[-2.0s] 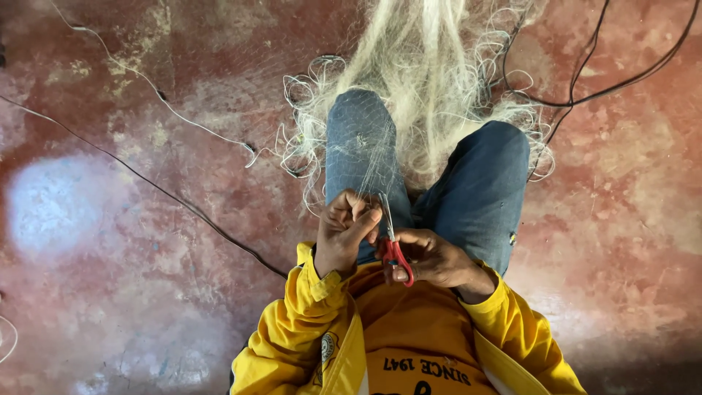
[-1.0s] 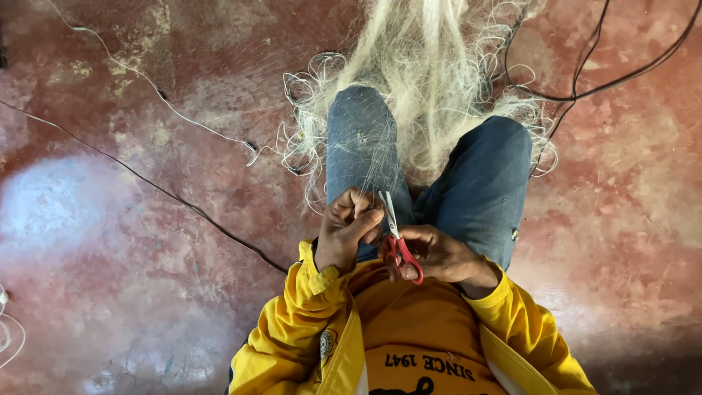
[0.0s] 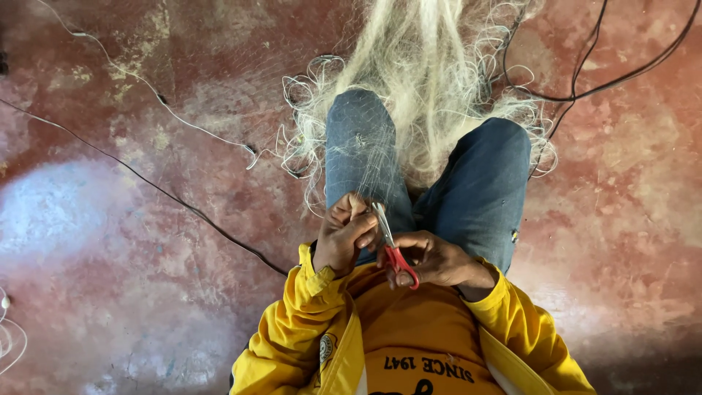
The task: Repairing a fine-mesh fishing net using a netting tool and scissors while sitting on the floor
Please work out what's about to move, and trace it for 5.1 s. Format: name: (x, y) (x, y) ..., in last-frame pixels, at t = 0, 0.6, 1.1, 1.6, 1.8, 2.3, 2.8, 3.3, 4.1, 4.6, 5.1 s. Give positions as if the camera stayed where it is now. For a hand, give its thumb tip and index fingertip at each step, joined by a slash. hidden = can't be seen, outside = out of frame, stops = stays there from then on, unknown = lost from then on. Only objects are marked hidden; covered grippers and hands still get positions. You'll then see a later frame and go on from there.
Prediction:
red-handled scissors: (392, 247) (514, 258) (516, 263) (510, 248) (511, 244) hidden hidden hidden (508, 251) stops
teal netting needle: hidden hidden hidden hidden hidden hidden hidden hidden (545, 221) (416, 217) (424, 222)
white fine-mesh fishing net: (408, 92) (411, 91) (415, 88) (407, 82) (409, 80) (408, 77) (404, 85) (398, 87) (407, 84) (422, 87) (438, 83)
left hand: (375, 218)/(354, 222) (338, 191)/(339, 192) (322, 186)/(324, 186) (305, 182)/(308, 181) (302, 182)/(306, 180) (310, 180)/(313, 177) (326, 188)/(329, 183) (341, 195)/(339, 191) (367, 204)/(363, 205) (386, 224)/(388, 222) (397, 221)/(402, 216)
right hand: (395, 282)/(383, 267) (503, 279)/(508, 253) (503, 280)/(507, 271) (498, 275)/(507, 274) (500, 260)/(506, 266) (506, 273)/(512, 240) (512, 246)/(517, 233) (484, 261)/(515, 239) (544, 235)/(519, 227) (426, 222)/(416, 204) (427, 235)/(425, 213)

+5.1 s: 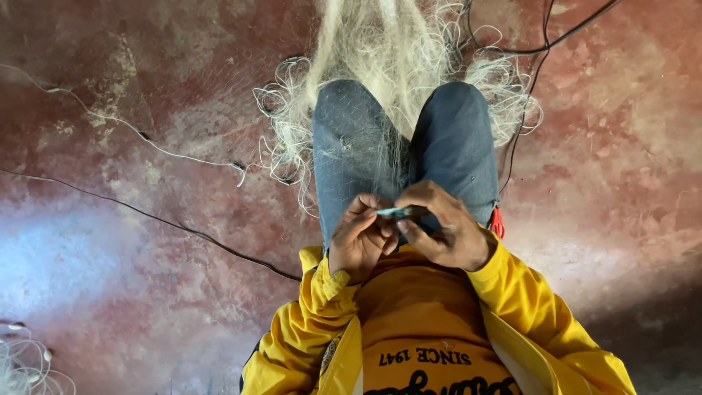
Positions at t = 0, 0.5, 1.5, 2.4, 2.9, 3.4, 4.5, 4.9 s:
teal netting needle: (395, 212) (434, 175) (457, 233) (496, 194) (488, 187) (457, 198) (439, 189) (442, 191)
white fine-mesh fishing net: (384, 71) (396, 69) (407, 77) (399, 66) (394, 72) (394, 76) (391, 78) (390, 81)
left hand: (374, 214)/(378, 208) (407, 206)/(395, 205) (403, 204)/(387, 206) (397, 186)/(380, 197) (395, 187)/(384, 198) (390, 193)/(375, 203) (389, 196)/(378, 196) (384, 194)/(372, 194)
right hand: (401, 223)/(393, 203) (444, 176)/(443, 167) (424, 219)/(413, 212) (456, 198)/(456, 196) (447, 193)/(446, 189) (420, 195)/(426, 180) (415, 188)/(410, 190) (418, 190)/(413, 195)

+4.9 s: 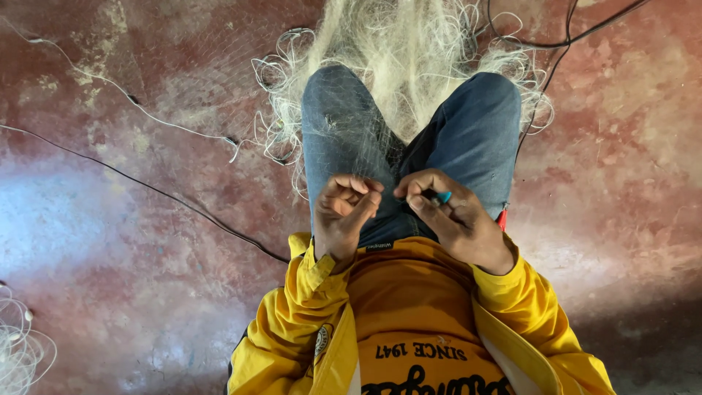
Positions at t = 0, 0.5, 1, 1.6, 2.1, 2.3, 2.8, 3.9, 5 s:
teal netting needle: (441, 197) (461, 201) (435, 209) (432, 205) (436, 206) (437, 206) (414, 330) (391, 213) (452, 328)
left hand: (378, 192)/(365, 191) (386, 198)/(372, 199) (384, 209)/(369, 206) (390, 211)/(375, 212) (385, 213)/(373, 215) (373, 206)/(361, 210) (364, 196)/(347, 202) (330, 178)/(367, 203) (374, 174)/(351, 197)
right hand: (415, 194)/(408, 199) (425, 202)/(419, 205) (410, 207)/(408, 211) (412, 205)/(409, 210) (411, 210)/(403, 206) (413, 221)/(399, 194) (395, 329)/(366, 320) (396, 217)/(381, 201) (442, 345)/(443, 327)

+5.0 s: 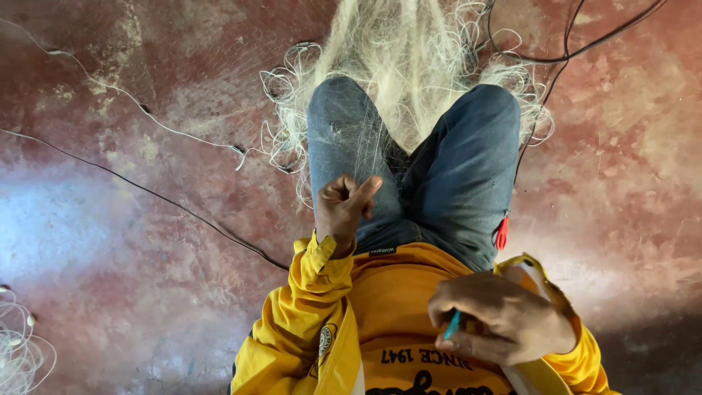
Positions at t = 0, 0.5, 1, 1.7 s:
teal netting needle: (452, 325) (365, 343) (349, 227) (403, 263)
white fine-mesh fishing net: (396, 75) (381, 82) (366, 88) (362, 84)
left hand: (377, 179)/(354, 201) (360, 234)/(343, 222) (300, 234)/(339, 226) (302, 221)/(347, 218)
right hand: (442, 341)/(443, 325) (376, 333)/(351, 329) (359, 228)/(352, 221) (407, 272)/(392, 270)

